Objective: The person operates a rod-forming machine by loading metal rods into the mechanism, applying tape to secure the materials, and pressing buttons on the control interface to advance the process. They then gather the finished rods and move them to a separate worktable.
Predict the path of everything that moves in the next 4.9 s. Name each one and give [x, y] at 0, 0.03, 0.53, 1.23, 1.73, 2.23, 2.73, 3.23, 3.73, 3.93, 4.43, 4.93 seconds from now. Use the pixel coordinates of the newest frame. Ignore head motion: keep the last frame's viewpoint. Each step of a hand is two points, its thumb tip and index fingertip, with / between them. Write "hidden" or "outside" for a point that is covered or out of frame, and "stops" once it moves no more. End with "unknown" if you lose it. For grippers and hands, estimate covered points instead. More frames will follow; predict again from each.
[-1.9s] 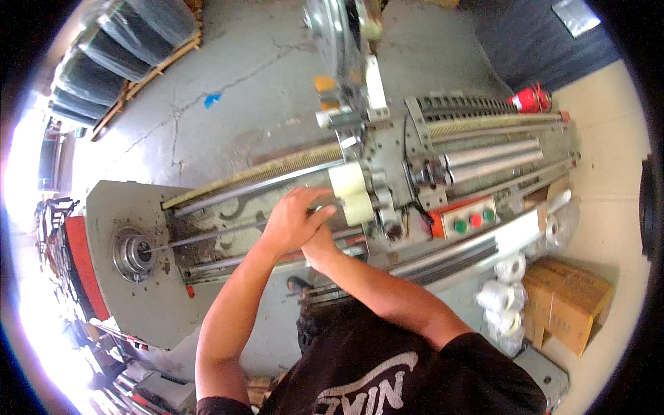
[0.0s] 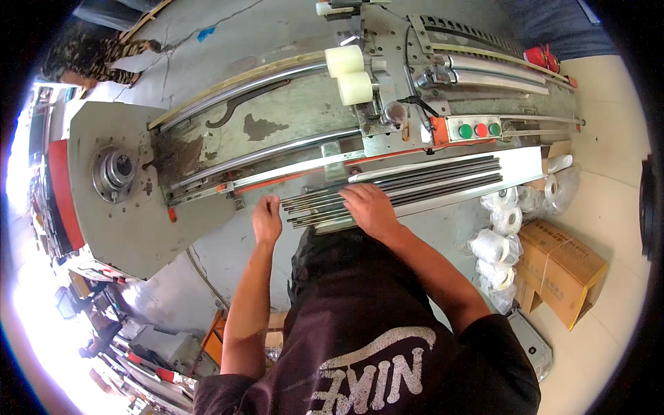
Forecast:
thin dark metal rod: [389, 178] [389, 179] [403, 176] [429, 79] [420, 76] [426, 78] [420, 87] [424, 86] [424, 87] [423, 83] [407, 74] [418, 89]
clear tape strip: hidden hidden hidden hidden hidden [330, 62] [316, 73] [329, 72] [346, 62] [345, 68] [347, 63] [350, 57]
left hand: [275, 198]/[273, 204] [275, 201]/[273, 207] [262, 200]/[265, 205] [293, 99]/[294, 101] [293, 80]/[286, 75] [338, 57]/[335, 55] [308, 96]/[310, 101] [328, 107]/[326, 110] [348, 97]/[345, 101] [359, 113]/[357, 111] [353, 112]/[353, 94] [365, 104]/[354, 76]
right hand: [350, 204]/[348, 194] [345, 204]/[343, 192] [355, 191]/[355, 182] [386, 87]/[381, 79] [382, 87]/[373, 77] [382, 92]/[374, 83] [386, 102]/[382, 89] [392, 100]/[383, 90] [388, 101]/[382, 90] [387, 96]/[382, 84] [391, 95]/[384, 83] [398, 98]/[393, 87]

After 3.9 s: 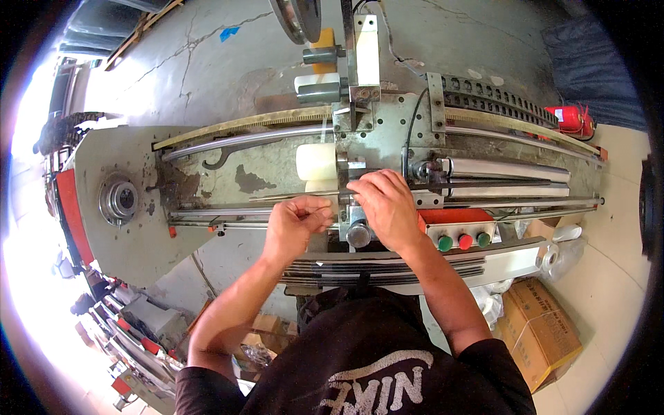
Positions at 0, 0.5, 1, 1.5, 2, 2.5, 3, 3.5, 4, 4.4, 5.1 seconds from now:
thin dark metal rod: [405, 188] [386, 178] [396, 196] [405, 194] [406, 190] [414, 182] [416, 179] [423, 175] [421, 173] [414, 173] [374, 181]
clear tape strip: [324, 150] [328, 144] [332, 137] [330, 137] [330, 137] [330, 137] [330, 137] hidden hidden hidden hidden
left hand: [326, 210]/[326, 205] [317, 213]/[320, 194] [333, 203]/[329, 166] [318, 202]/[315, 172] [292, 203]/[286, 200] [295, 191]/[290, 188] [330, 219]/[335, 181] [328, 211]/[334, 175] [328, 208]/[332, 174] [334, 206]/[334, 173] [310, 203]/[312, 175]
right hand: [359, 198]/[355, 186] [361, 201]/[355, 187] [370, 203]/[367, 190] [334, 202]/[348, 197] [331, 201]/[344, 192] [381, 191]/[382, 179] [382, 181]/[382, 176] [379, 178]/[381, 167] [467, 256]/[484, 238] [411, 263]/[415, 247] [337, 287]/[334, 275]

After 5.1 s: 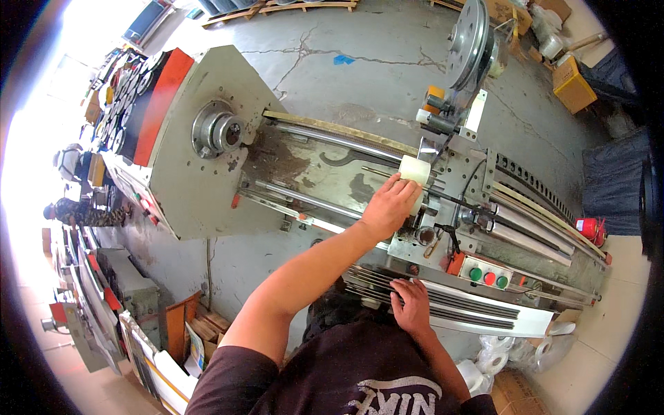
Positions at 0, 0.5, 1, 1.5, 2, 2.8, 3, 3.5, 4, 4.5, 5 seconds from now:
thin dark metal rod: [462, 203] [374, 171] [342, 165] [324, 158] [325, 157] [324, 157] [322, 156] [320, 155] [314, 154] [308, 152] [304, 153]
left hand: [405, 208]/[417, 185] [310, 180]/[321, 158] [247, 166]/[256, 139] [253, 168]/[256, 142] [248, 162]/[249, 133] [242, 157]/[246, 134] [240, 159]/[245, 133] [243, 163]/[246, 134] [243, 160]/[248, 134] [247, 156]/[254, 135] [250, 154]/[257, 140]
right hand: [392, 295]/[392, 283] [321, 264]/[322, 251] [318, 236]/[335, 214] [429, 210]/[453, 194] [434, 209]/[455, 193] [418, 205]/[438, 186] [412, 202]/[432, 183] [401, 199]/[421, 180] [396, 196]/[415, 179] [387, 194]/[407, 176] [381, 191]/[402, 176]

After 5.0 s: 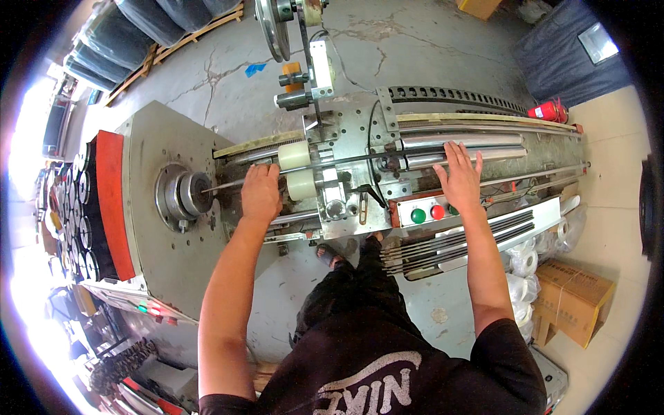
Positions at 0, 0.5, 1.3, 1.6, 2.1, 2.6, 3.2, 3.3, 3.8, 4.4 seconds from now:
thin dark metal rod: [345, 161] [332, 163] [321, 165] [315, 167] [309, 168] [299, 168] [282, 170] [280, 169] [271, 169] [270, 170]
left hand: [272, 191]/[274, 171] [266, 195]/[263, 172] [268, 194]/[267, 176] [285, 193]/[284, 173] [237, 201]/[233, 182] [262, 194]/[257, 178] [291, 189]/[286, 170] [277, 190]/[272, 171] [215, 193]/[210, 183] [233, 190]/[227, 180]
right hand: [438, 165]/[448, 144] [430, 166]/[441, 145] [405, 168]/[418, 147] [391, 170]/[404, 147] [378, 172]/[391, 147] [359, 174]/[372, 149] [336, 177]/[351, 152] [339, 176]/[353, 152] [346, 171]/[360, 150] [335, 174]/[348, 150]

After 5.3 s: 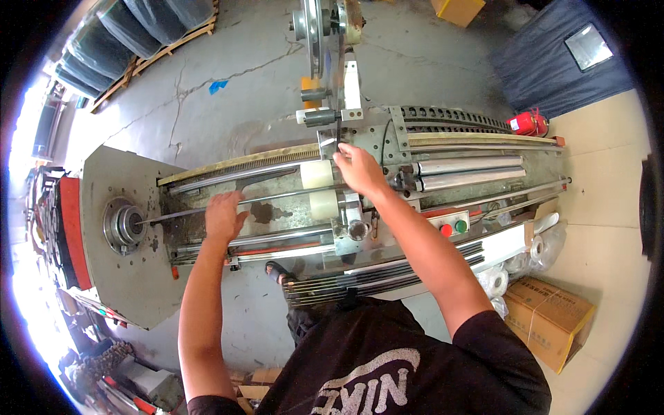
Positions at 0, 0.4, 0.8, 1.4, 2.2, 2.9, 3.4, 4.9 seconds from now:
thin dark metal rod: [254, 200] [250, 203] [238, 206] [234, 202] [235, 200] [235, 196] [230, 196] [228, 195]
left hand: [245, 215]/[242, 198] [243, 217]/[241, 202] [301, 213]/[299, 190] [302, 209]/[301, 186] [305, 190]/[292, 151] [307, 179]/[299, 163] [309, 179]/[305, 175] [307, 179]/[300, 178]
right hand: [334, 158]/[340, 151] [316, 154]/[326, 156] [320, 145]/[325, 153] [377, 221]/[372, 227] [372, 230]/[365, 222] [381, 242]/[385, 233] [315, 197]/[323, 191] [333, 159]/[323, 163]

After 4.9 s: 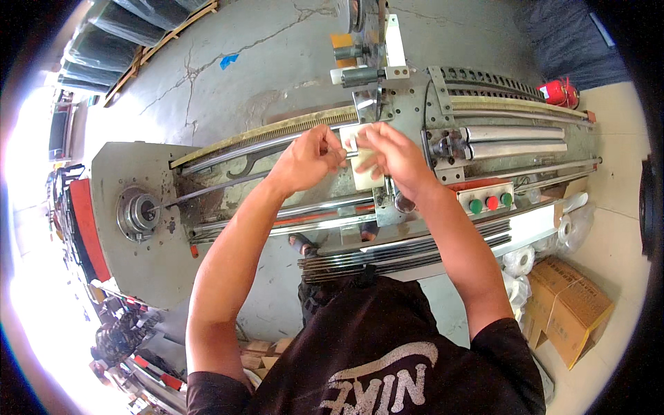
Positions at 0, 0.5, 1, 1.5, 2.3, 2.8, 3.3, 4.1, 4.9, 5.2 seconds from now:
thin dark metal rod: [254, 176] [255, 179] [259, 173] [259, 176] [256, 188] [284, 165] [413, 258] hidden hidden hidden
left hand: [342, 153]/[334, 152] [343, 158]/[338, 154] [347, 151]/[343, 152] [341, 156]/[334, 150] [340, 176]/[335, 165] [169, 203]/[167, 196] [323, 275]/[325, 267] [296, 249]/[301, 241] [310, 239]/[306, 233] [284, 292]/[287, 289]
right hand: [370, 130]/[358, 134] [365, 156]/[356, 143] [346, 204]/[339, 211] [409, 201]/[410, 191] [296, 202]/[289, 189] [320, 155]/[316, 160] [499, 228]/[494, 233] [429, 258]/[430, 256] [420, 238]/[424, 233] [385, 248]/[386, 239]

